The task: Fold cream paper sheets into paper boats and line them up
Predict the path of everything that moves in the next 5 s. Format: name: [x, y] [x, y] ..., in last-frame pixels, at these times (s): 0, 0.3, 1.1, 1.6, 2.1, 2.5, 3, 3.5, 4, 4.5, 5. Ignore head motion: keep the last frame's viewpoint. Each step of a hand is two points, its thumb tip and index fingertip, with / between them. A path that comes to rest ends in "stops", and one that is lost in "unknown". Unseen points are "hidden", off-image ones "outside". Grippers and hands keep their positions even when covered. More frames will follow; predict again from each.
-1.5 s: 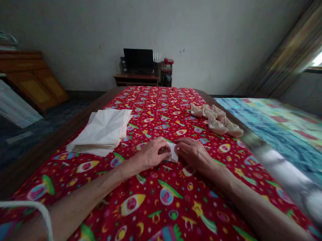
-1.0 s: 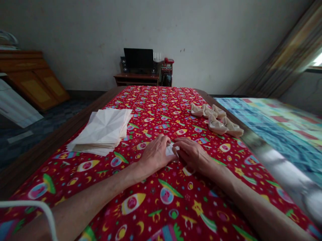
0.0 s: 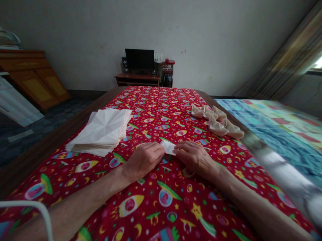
left hand: [163, 153]/[164, 155] [163, 154]/[162, 156] [162, 148]/[159, 152] [170, 146]/[160, 149] [169, 148]/[159, 150] [162, 150]/[155, 149] [161, 150]/[154, 149] [160, 150]/[154, 149] [160, 147]/[158, 148] [166, 147]/[161, 146] [165, 145]/[163, 146]
right hand: [178, 155]/[174, 154] [178, 158]/[176, 159] [174, 146]/[179, 151] [174, 147]/[180, 151] [175, 147]/[179, 149] [176, 147]/[180, 148] [173, 159]/[170, 157] [180, 158]/[178, 158] [171, 151]/[172, 150] [172, 149]/[170, 147] [173, 147]/[174, 147]

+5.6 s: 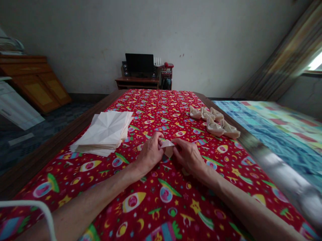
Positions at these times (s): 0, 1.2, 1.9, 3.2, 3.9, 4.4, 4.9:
left hand: [164, 145]/[164, 139] [164, 148]/[163, 152] [162, 147]/[160, 150] [165, 147]/[161, 149] [167, 151]/[164, 153] [163, 153]/[163, 156] [161, 150]/[160, 153]
right hand: [175, 148]/[171, 146] [174, 149]/[175, 152] [174, 147]/[176, 151] [171, 149]/[173, 153] [172, 152]/[173, 155] [174, 155]/[173, 159] [172, 150]/[174, 153]

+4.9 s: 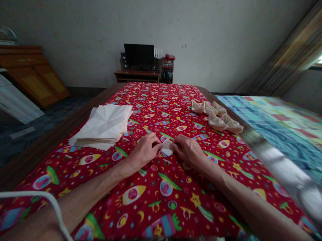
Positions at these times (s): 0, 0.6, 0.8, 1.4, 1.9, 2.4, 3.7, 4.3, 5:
cream paper boat: [167, 148] [167, 148] [167, 148] [166, 147] [167, 147] [164, 148] [166, 142] stops
left hand: [161, 144]/[160, 148] [162, 145]/[158, 147] [166, 144]/[158, 147] [162, 145]/[158, 145] [161, 141]/[159, 143] [164, 141]/[163, 146] [151, 137]/[150, 140] [169, 154]/[173, 141] [168, 154]/[171, 143]
right hand: [172, 144]/[174, 147] [171, 145]/[175, 146] [170, 144]/[175, 146] [168, 146]/[174, 146] [175, 146]/[176, 148] [172, 147]/[172, 148] [182, 139]/[183, 143] [182, 139]/[182, 142] [169, 165]/[167, 145]

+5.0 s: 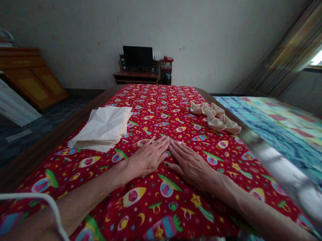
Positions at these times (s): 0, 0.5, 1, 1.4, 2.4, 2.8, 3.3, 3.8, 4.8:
left hand: [168, 155]/[171, 144] [157, 153]/[162, 145] [155, 140]/[158, 136] [154, 143]/[157, 139] [162, 131]/[165, 129] [168, 139]/[171, 137] [168, 144]/[173, 141] [172, 142]/[173, 134] [172, 139]/[169, 132]
right hand: [169, 165]/[167, 146] [180, 160]/[174, 149] [181, 150]/[178, 143] [182, 146]/[181, 147] [177, 139]/[176, 144] [174, 141]/[176, 146] [173, 145]/[176, 149] [173, 145]/[174, 148] [172, 144]/[169, 144]

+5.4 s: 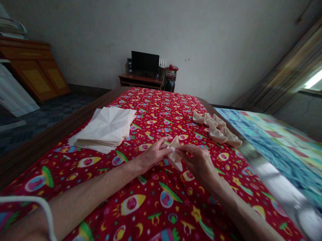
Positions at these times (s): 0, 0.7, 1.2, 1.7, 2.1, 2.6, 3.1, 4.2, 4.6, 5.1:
cream paper boat: [175, 153] [194, 139] [202, 131] stops
left hand: [177, 148]/[174, 139] [170, 147]/[169, 139] [168, 151]/[172, 147] [167, 152]/[174, 150] [153, 136]/[160, 139] [106, 149]/[116, 145] [107, 150]/[118, 145] unknown
right hand: [179, 151]/[175, 154] [198, 138]/[195, 139] [207, 129]/[205, 133] [206, 126]/[208, 131] [183, 157]/[188, 164] [211, 139]/[210, 139] [210, 137]/[208, 140] [192, 156]/[190, 156] [194, 153]/[191, 153] [194, 152]/[190, 152]

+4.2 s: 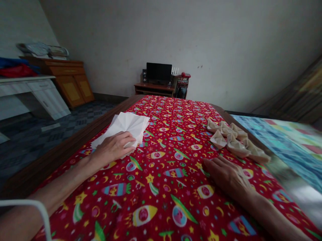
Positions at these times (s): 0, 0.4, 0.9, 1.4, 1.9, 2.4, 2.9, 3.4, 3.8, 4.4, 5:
creased cream paper sheet: [125, 129] [125, 129] [125, 130] [125, 130] [144, 134] [184, 157] stops
right hand: [207, 170]/[205, 169] [210, 166]/[205, 166] [209, 165]/[205, 165] [209, 165]/[205, 165] [208, 166]/[204, 164] [198, 180]/[187, 176] [208, 179]/[200, 180] [201, 164]/[204, 172] [198, 161]/[202, 168] [198, 159]/[201, 167] [199, 159]/[201, 166]

